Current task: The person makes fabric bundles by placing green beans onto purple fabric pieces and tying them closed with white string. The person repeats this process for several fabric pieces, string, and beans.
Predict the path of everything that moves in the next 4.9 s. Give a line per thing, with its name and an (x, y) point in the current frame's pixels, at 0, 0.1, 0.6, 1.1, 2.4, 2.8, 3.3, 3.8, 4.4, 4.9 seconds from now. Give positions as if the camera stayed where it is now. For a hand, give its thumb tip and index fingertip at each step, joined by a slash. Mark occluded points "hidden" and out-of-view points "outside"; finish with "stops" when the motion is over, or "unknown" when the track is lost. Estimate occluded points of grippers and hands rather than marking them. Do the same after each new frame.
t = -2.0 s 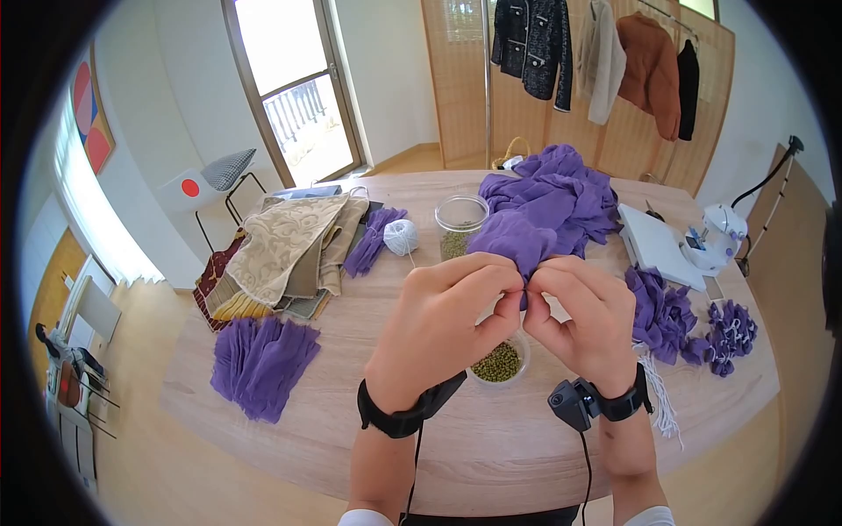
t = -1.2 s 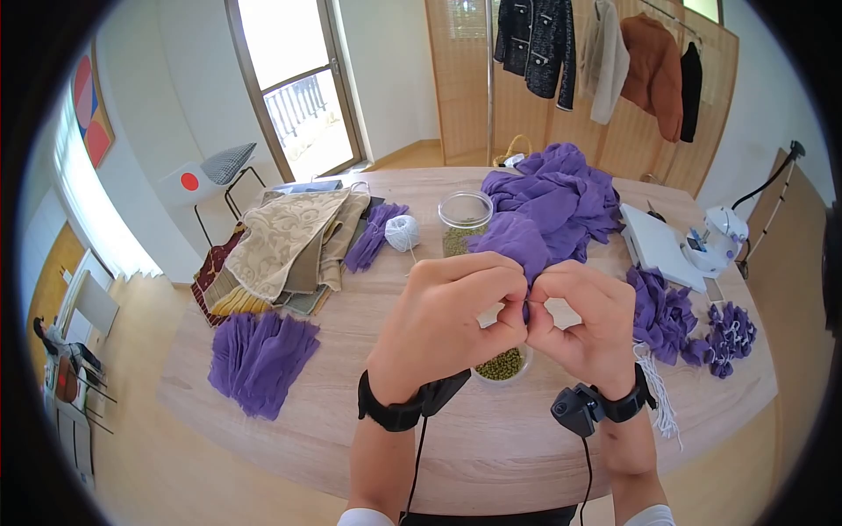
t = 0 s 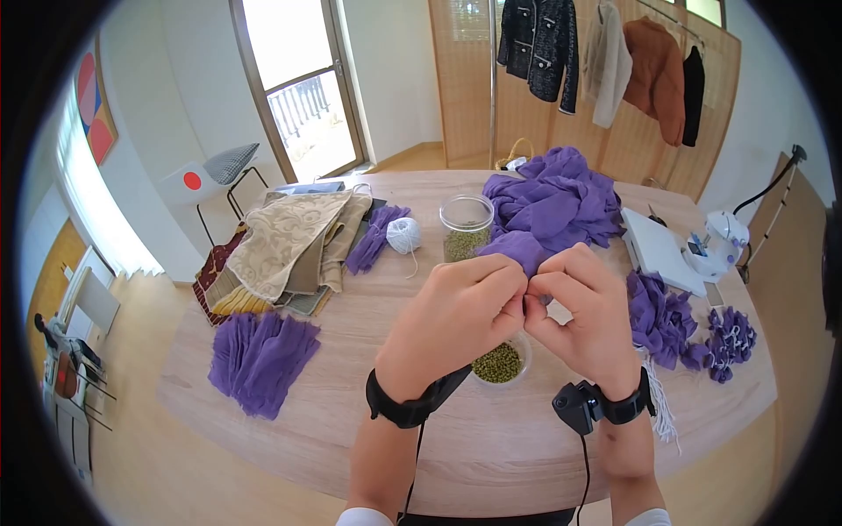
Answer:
purple fabric piece with green beans: (518, 252) (518, 252) (534, 257) (538, 251) (538, 240) (541, 242) (530, 255) (521, 265) (529, 276) (521, 281)
short white string: hidden hidden (533, 289) hidden hidden hidden (526, 289) (525, 297) (536, 308) (542, 322)
left hand: (519, 298)/(513, 294) (522, 300)/(513, 295) (521, 287)/(517, 276) (525, 276)/(523, 251) (522, 268)/(512, 255) (523, 267)/(514, 255) (510, 282)/(520, 274) (510, 298)/(515, 288) (520, 310)/(528, 297) (522, 335)/(520, 325)
right hand: (534, 305)/(540, 295) (534, 306)/(541, 295) (543, 295)/(552, 285) (542, 292)/(551, 280) (544, 282)/(550, 274) (545, 282)/(552, 275) (540, 294)/(549, 284) (534, 299)/(540, 288) (544, 309)/(554, 303) (545, 323)/(554, 316)

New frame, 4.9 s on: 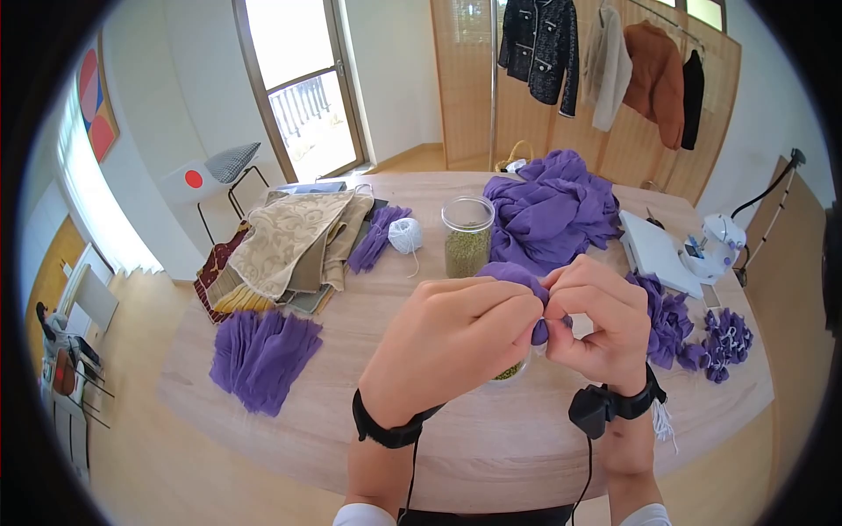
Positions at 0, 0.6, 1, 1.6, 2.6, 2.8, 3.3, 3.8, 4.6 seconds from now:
purple fabric piece with green beans: (522, 279) (524, 276) (519, 279) (519, 263) (532, 264) (529, 271) (530, 263) (537, 267) (528, 271)
short white string: (542, 318) (541, 315) hidden hidden hidden hidden hidden (554, 302) (553, 291)
left hand: (523, 330)/(521, 320) (517, 320)/(522, 312) (518, 326)/(532, 321) (524, 310)/(532, 298) (526, 313)/(537, 303) (530, 321)/(539, 312) (537, 308)/(542, 300) (537, 302)/(542, 291) (525, 317)/(536, 302)

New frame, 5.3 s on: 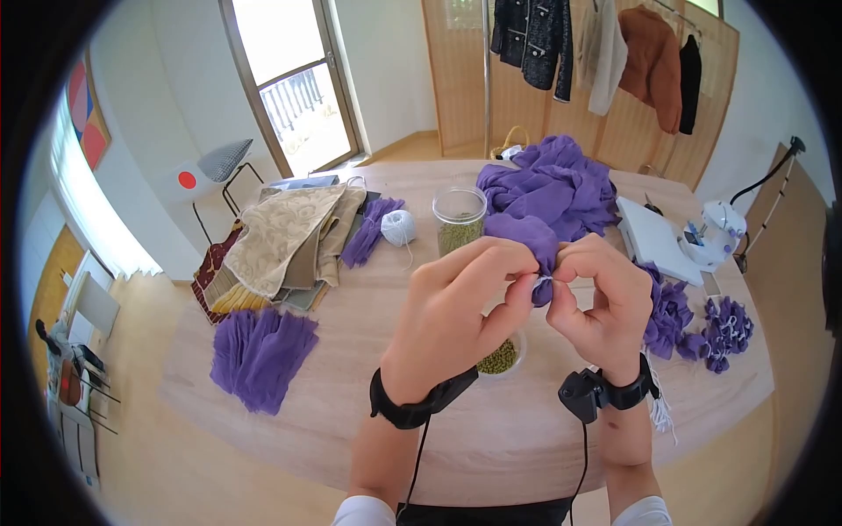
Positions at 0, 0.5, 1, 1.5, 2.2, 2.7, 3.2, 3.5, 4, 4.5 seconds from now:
purple fabric piece with green beans: (530, 243) (520, 227) (506, 222) (510, 232) (516, 226) (509, 237) (511, 235) (513, 240) (503, 245) (505, 242)
short white string: (542, 279) (533, 271) (520, 264) (529, 270) (534, 267) (524, 277) (529, 281) (528, 285) (521, 294) (521, 289)
left hand: (523, 285)/(525, 268) (519, 280)/(511, 250) (501, 257)/(508, 239) (518, 265)/(524, 247) (522, 273)/(530, 254) (512, 273)/(520, 254) (517, 285)/(519, 271) (515, 289)/(517, 273) (508, 298)/(512, 285) (508, 289)/(513, 277)
right hand: (552, 286)/(562, 275) (544, 281)/(548, 261) (525, 277)/(533, 254) (533, 282)/(542, 261) (537, 280)/(548, 256) (527, 293)/(536, 269) (534, 288)/(543, 268) (534, 291)/(543, 271) (523, 309)/(533, 281) (523, 296)/(531, 275)

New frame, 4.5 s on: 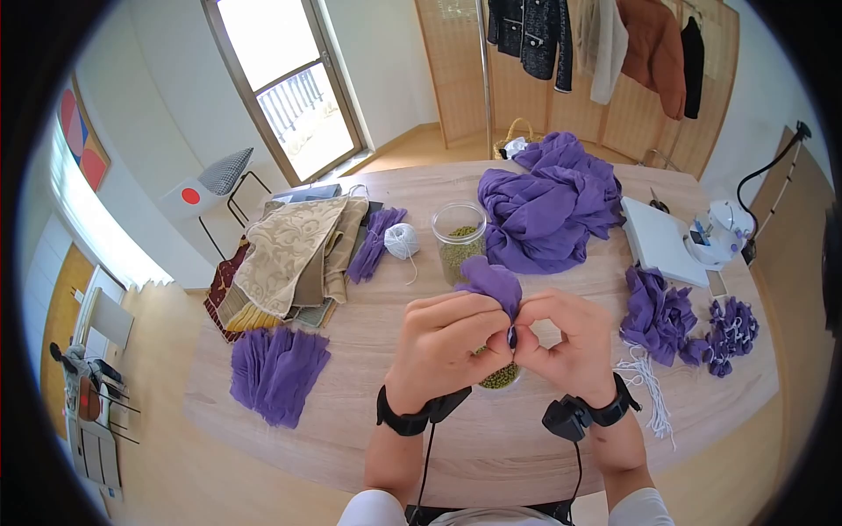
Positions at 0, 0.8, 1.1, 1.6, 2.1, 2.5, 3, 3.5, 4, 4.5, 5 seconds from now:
purple fabric piece with green beans: (496, 285) (505, 285) (501, 283) (511, 290) (517, 286) (513, 288) (514, 281) (512, 283) (513, 274) (514, 285) (515, 292)
short white string: (512, 331) (523, 331) (519, 329) (532, 319) (523, 326) (524, 327) (529, 316) (526, 315) (529, 303) (523, 311) (524, 312)
left hand: (500, 330)/(502, 324) (513, 337)/(513, 325) (509, 331)/(510, 323) (509, 332)/(513, 322) (509, 331)/(514, 320) (512, 328)/(514, 319) (516, 320)/(515, 312) (510, 318)/(514, 311) (517, 308)/(514, 301) (508, 316)/(515, 310) (510, 318)/(512, 308)
right hand: (515, 335)/(521, 319) (526, 334)/(530, 320) (529, 326)/(531, 315) (537, 325)/(540, 315) (533, 331)/(537, 320) (529, 333)/(535, 321) (534, 324)/(539, 316) (530, 322)/(535, 313) (537, 308)/(537, 302) (527, 319)/(533, 311) (531, 318)/(532, 310)

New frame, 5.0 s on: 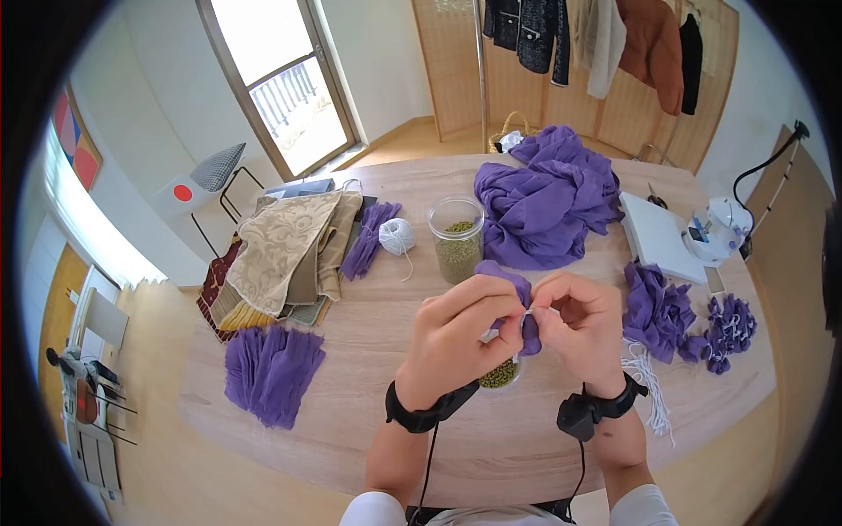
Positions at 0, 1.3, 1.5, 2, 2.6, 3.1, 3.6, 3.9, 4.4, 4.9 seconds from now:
purple fabric piece with green beans: (517, 292) (516, 281) (513, 279) (523, 282) (529, 280) (527, 280) (525, 280) (519, 271) (529, 278) (523, 290)
short white string: (526, 313) (523, 298) (521, 303) (527, 299) (530, 297) (528, 289) (528, 288) (519, 288) (512, 293) (516, 286)
left hand: (512, 319)/(515, 309) (509, 306)/(513, 296) (507, 308)/(513, 301) (515, 306)/(517, 298) (516, 307)/(521, 292) (508, 299)/(513, 292) (510, 296)/(511, 287) (500, 291)/(500, 287) (499, 272)/(501, 276) (491, 264)/(496, 265)
right hand: (534, 319)/(535, 311) (532, 305)/(529, 297) (528, 310)/(529, 300) (533, 306)/(536, 297) (536, 302)/(540, 297) (537, 295)/(541, 292) (538, 293)/(545, 291) (536, 294)/(544, 289) (524, 303)/(526, 299) (531, 300)/(536, 298)

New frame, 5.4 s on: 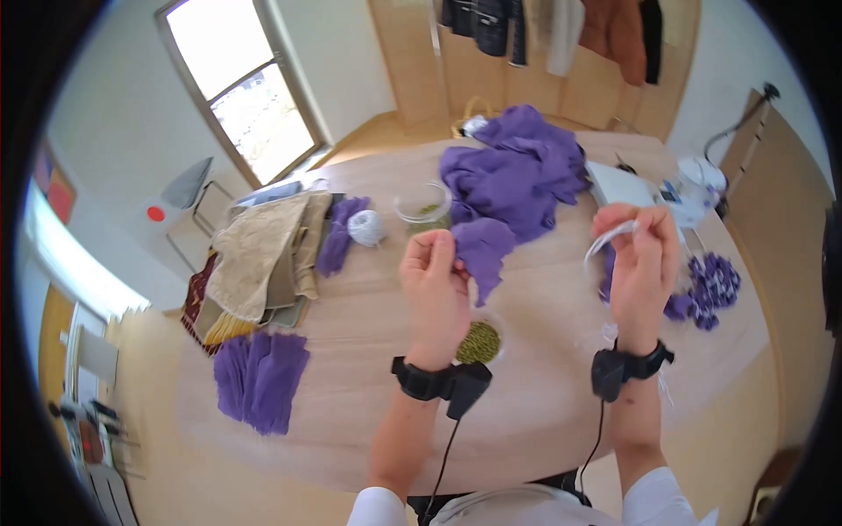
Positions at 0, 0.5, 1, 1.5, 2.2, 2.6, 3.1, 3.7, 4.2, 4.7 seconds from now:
purple fabric piece with green beans: (483, 254) (523, 277) (529, 280) (528, 279) (518, 295) (491, 294) (481, 327) (480, 330) (472, 326) (471, 324)
short white string: (606, 237) (660, 295) (653, 319) (637, 308) hidden hidden hidden hidden hidden hidden
left hand: (443, 233)/(447, 234) (477, 247)/(485, 245) (486, 244)/(490, 247) (484, 241)/(488, 244) (481, 252)/(488, 257) (482, 306)/(472, 278) (445, 325)/(465, 293) (438, 303)/(459, 295) (450, 306)/(451, 293) (443, 312)/(440, 292)
right hand: (639, 219)/(635, 220) (662, 303)/(664, 293) (664, 320)/(663, 316) (653, 306)/(655, 304) (546, 286)/(546, 237) (491, 268)/(502, 280) (485, 278)/(504, 292) (483, 294)/(509, 294) (490, 316)/(492, 302) (492, 295)/(500, 296)

